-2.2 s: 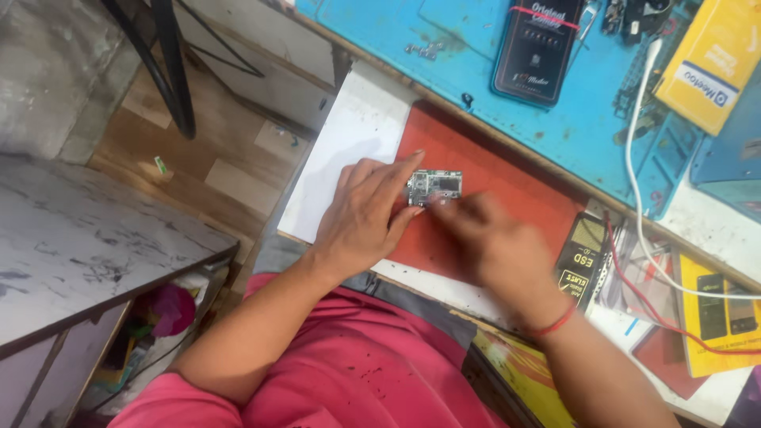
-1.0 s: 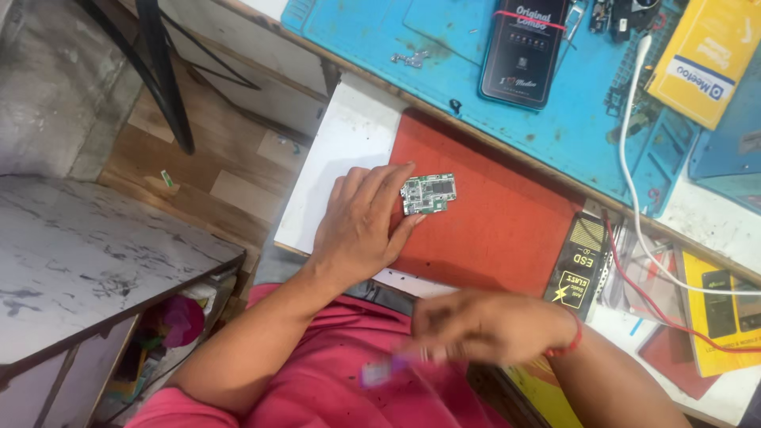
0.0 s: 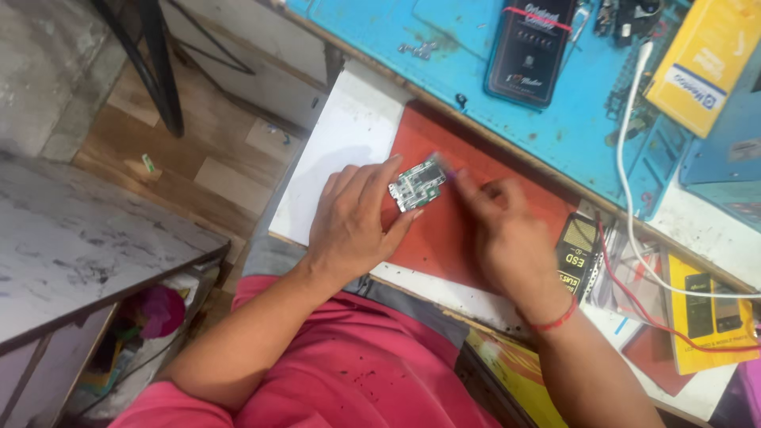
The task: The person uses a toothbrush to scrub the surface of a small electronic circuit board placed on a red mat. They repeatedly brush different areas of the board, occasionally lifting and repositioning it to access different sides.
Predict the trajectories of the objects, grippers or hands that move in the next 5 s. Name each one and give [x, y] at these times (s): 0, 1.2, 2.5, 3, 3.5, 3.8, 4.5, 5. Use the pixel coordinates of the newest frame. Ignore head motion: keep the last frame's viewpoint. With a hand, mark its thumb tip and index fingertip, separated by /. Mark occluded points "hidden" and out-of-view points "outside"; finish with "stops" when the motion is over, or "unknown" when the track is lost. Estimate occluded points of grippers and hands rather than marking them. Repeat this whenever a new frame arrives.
purple toothbrush: [449, 172] [420, 213] [438, 176] [439, 174] [442, 201] [433, 199] [443, 202] [426, 203]
left hand: [412, 215]/[396, 156] [412, 217]/[401, 157] [410, 216]/[404, 162] [410, 211]/[404, 164] [409, 212]/[404, 167] [408, 214]/[405, 170] [410, 214]/[407, 170] [410, 217]/[411, 166]
right hand: [477, 225]/[446, 182] [476, 237]/[440, 201] [470, 219]/[441, 182] [474, 218]/[445, 183] [487, 225]/[452, 195] [480, 228]/[445, 202] [483, 226]/[445, 201] [472, 228]/[442, 191]

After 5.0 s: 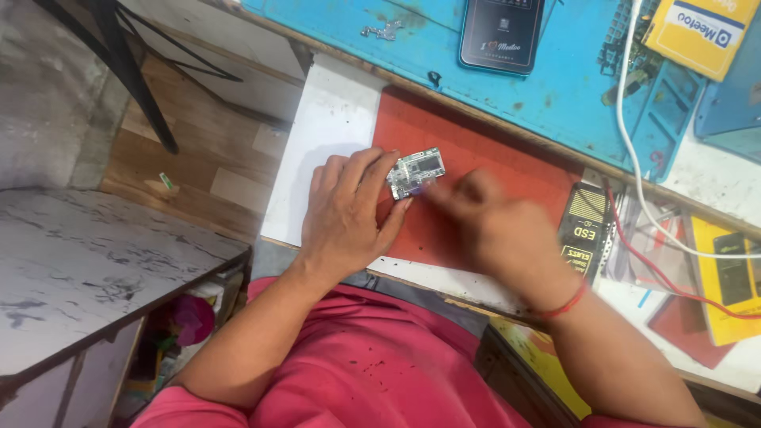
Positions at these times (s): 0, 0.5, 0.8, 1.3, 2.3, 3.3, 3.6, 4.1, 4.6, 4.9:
purple toothbrush: [419, 188] [405, 193] [431, 175] [431, 166] [443, 166] [431, 165] [441, 158] [429, 166] [448, 164] [440, 164]
right hand: [468, 209]/[433, 174] [457, 206]/[420, 172] [469, 211]/[428, 171] [477, 209]/[444, 169] [480, 223]/[445, 177] [472, 219]/[435, 176] [473, 212]/[438, 169] [475, 220]/[432, 177] [487, 217]/[447, 177] [473, 210]/[443, 177]

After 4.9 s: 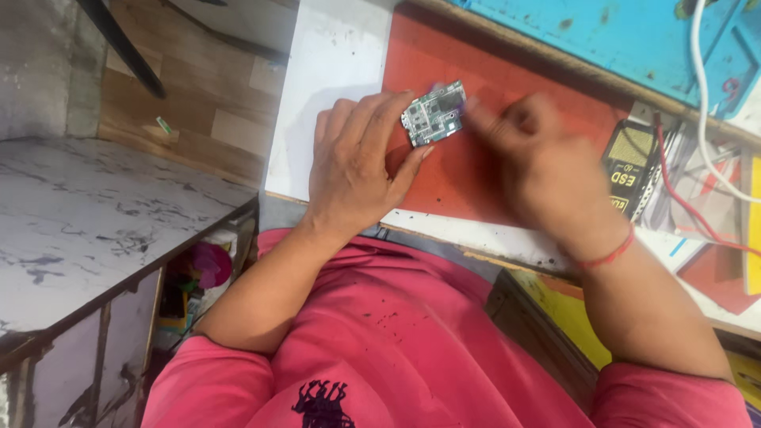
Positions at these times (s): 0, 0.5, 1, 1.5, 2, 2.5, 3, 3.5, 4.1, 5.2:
small green circuit board: [433, 114] [436, 114] [434, 120] [432, 120] [433, 119] [449, 118] [457, 120] [465, 111] [466, 117] [464, 137]
purple toothbrush: [459, 105] [469, 107] [460, 126] [444, 135] [455, 112] [470, 102] [468, 114] [473, 108] [493, 94] [480, 149]
left hand: [423, 155]/[408, 100] [425, 153]/[410, 94] [421, 155]/[406, 97] [421, 155]/[409, 99] [423, 155]/[411, 95] [433, 158]/[427, 98] [442, 160]/[431, 103] [449, 154]/[437, 93] [449, 157]/[438, 98] [441, 185]/[444, 122]
right hand: [497, 158]/[463, 120] [516, 161]/[478, 111] [516, 158]/[479, 112] [500, 165]/[467, 119] [499, 153]/[461, 104] [509, 161]/[472, 114] [515, 171]/[471, 124] [529, 165]/[478, 109] [538, 155]/[491, 104] [503, 211]/[486, 150]

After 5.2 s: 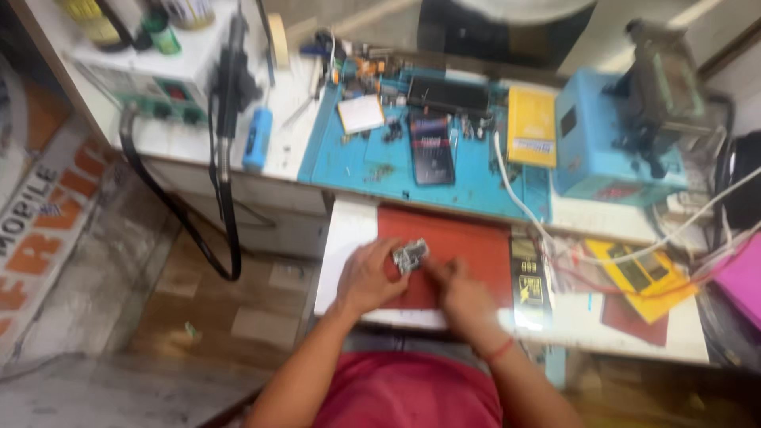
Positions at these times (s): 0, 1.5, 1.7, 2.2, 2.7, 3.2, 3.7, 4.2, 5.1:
small green circuit board: [410, 256] hidden [408, 229] [408, 229] [408, 229] [400, 247] [400, 256] [401, 252] [408, 242]
purple toothbrush: [420, 260] hidden [430, 252] [430, 239] [436, 248] [407, 271] [407, 265] [408, 263] [423, 243]
left hand: [405, 279]/[398, 247] [442, 293]/[451, 261] [501, 296]/[529, 238] [390, 208]/[517, 191] [400, 236]/[398, 226] [401, 275]/[392, 246] [401, 277]/[387, 256] [401, 273]/[389, 250] [407, 268]/[391, 244]
right hand: [443, 290]/[423, 260] [432, 305]/[432, 266] [448, 284]/[439, 250] [452, 273]/[442, 245] [451, 278]/[444, 249] [428, 292]/[409, 265] [432, 287]/[414, 260] [431, 289]/[413, 263] [444, 273]/[423, 248]

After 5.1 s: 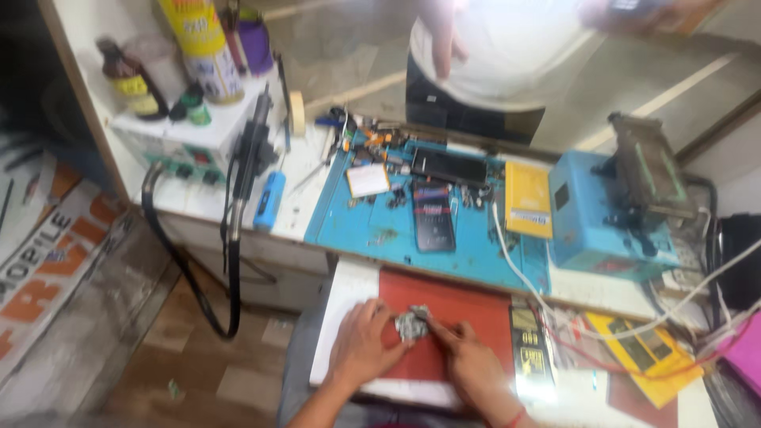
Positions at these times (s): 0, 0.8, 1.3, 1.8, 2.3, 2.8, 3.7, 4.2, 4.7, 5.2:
small green circuit board: [413, 325] [415, 318] [414, 309] [411, 315] [413, 311] [413, 308] [383, 346] [381, 321] [391, 310] [394, 319]
purple toothbrush: [426, 319] [428, 329] [421, 323] [423, 335] [429, 322] [413, 342] [423, 344] [408, 330] [406, 321] [415, 327]
left hand: [409, 347]/[393, 320] [407, 343]/[393, 310] [408, 340]/[396, 314] [407, 351]/[394, 320] [407, 350]/[396, 324] [407, 341]/[396, 310] [407, 357]/[393, 335] [388, 355]/[374, 327] [391, 347]/[378, 322] [391, 354]/[378, 330]
right hand: [448, 352]/[426, 323] [452, 356]/[429, 328] [447, 346]/[426, 323] [448, 369]/[431, 340] [453, 363]/[432, 334] [444, 363]/[420, 331] [439, 363]/[426, 342] [430, 365]/[412, 335] [431, 364]/[409, 330] [440, 368]/[419, 336]

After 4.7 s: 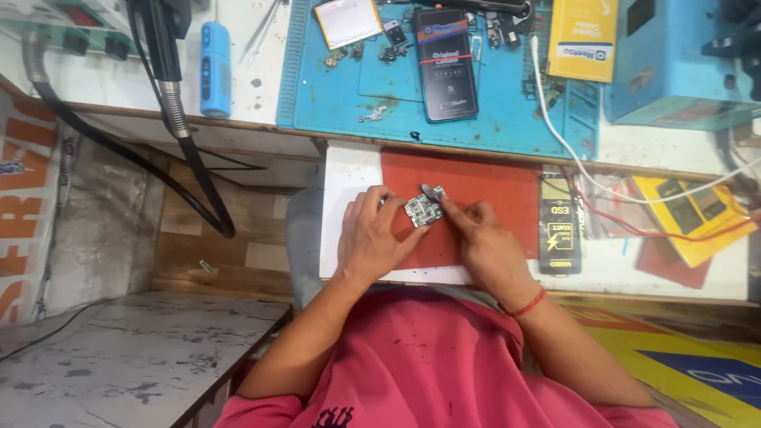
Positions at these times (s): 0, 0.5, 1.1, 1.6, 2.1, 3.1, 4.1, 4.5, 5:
purple toothbrush: [438, 199] [448, 204] [444, 214] [448, 214] [444, 198] [437, 211] [428, 218] [443, 200] [446, 203]
right hand: [468, 245]/[442, 209] [478, 247]/[454, 214] [477, 250]/[451, 210] [483, 247]/[455, 208] [474, 243]/[450, 211] [470, 246]/[446, 214] [464, 246]/[438, 216] [470, 240]/[448, 208] [473, 243]/[450, 211]

